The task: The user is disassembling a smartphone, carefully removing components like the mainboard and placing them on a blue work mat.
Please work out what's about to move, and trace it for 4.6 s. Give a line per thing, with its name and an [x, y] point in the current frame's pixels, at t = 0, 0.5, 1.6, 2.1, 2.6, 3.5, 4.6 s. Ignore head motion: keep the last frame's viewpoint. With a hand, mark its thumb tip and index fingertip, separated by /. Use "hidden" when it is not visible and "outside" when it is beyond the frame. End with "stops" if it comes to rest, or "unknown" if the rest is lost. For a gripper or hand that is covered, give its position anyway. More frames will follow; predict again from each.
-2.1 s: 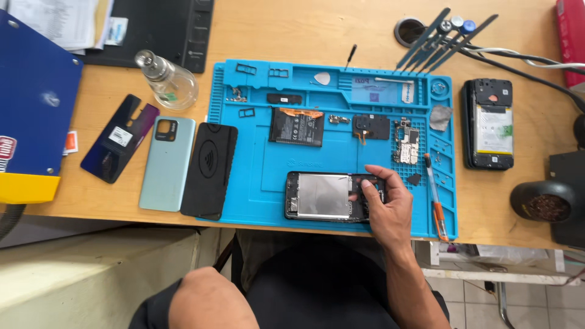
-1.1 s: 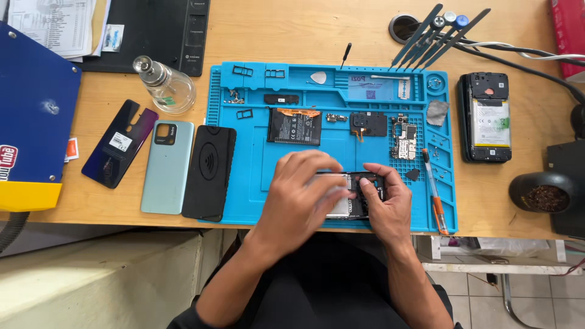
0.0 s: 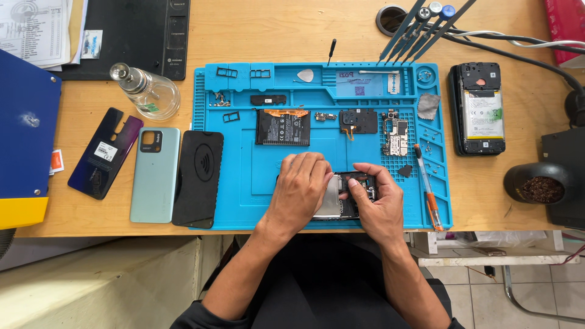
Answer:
left hand: [333, 176]/[326, 178] [334, 180]/[333, 175] [329, 177]/[334, 176] [334, 180]/[337, 180] [339, 179]/[336, 180] [333, 180]/[343, 181] [336, 182]/[334, 179]

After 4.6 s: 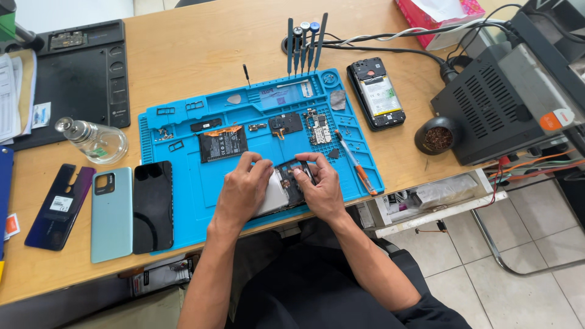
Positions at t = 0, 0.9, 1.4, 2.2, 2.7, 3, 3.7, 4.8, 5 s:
black phone frame with silver plate: [276, 189] [272, 183] [273, 184] [273, 183] [273, 184] [272, 185] [274, 188] [276, 209] [261, 202]
left hand: [273, 173]/[271, 171] [275, 165]/[274, 165] [273, 164]/[272, 162] [271, 167]/[275, 164] [271, 166]/[274, 164] [270, 168]/[274, 168] [270, 173]/[275, 167] [280, 190]/[277, 192] [269, 185]/[263, 181]
right hand: [299, 176]/[298, 163] [301, 175]/[304, 155] [304, 173]/[306, 154] [303, 171]/[304, 152] [303, 171]/[304, 153] [302, 172]/[303, 155] [308, 172]/[306, 156] [321, 197]/[321, 176] [384, 214]/[382, 203]

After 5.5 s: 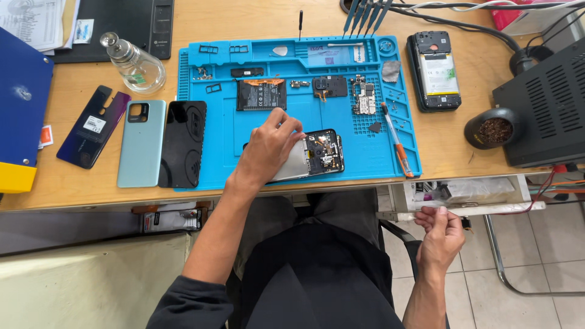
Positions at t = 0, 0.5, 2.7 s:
black phone frame with silver plate: [296, 157] [303, 163] [300, 145]
left hand: [306, 142]/[299, 137] [316, 149]/[314, 145] unknown
right hand: [445, 215]/[436, 218] [417, 221]/[434, 220] [316, 179]/[323, 125]

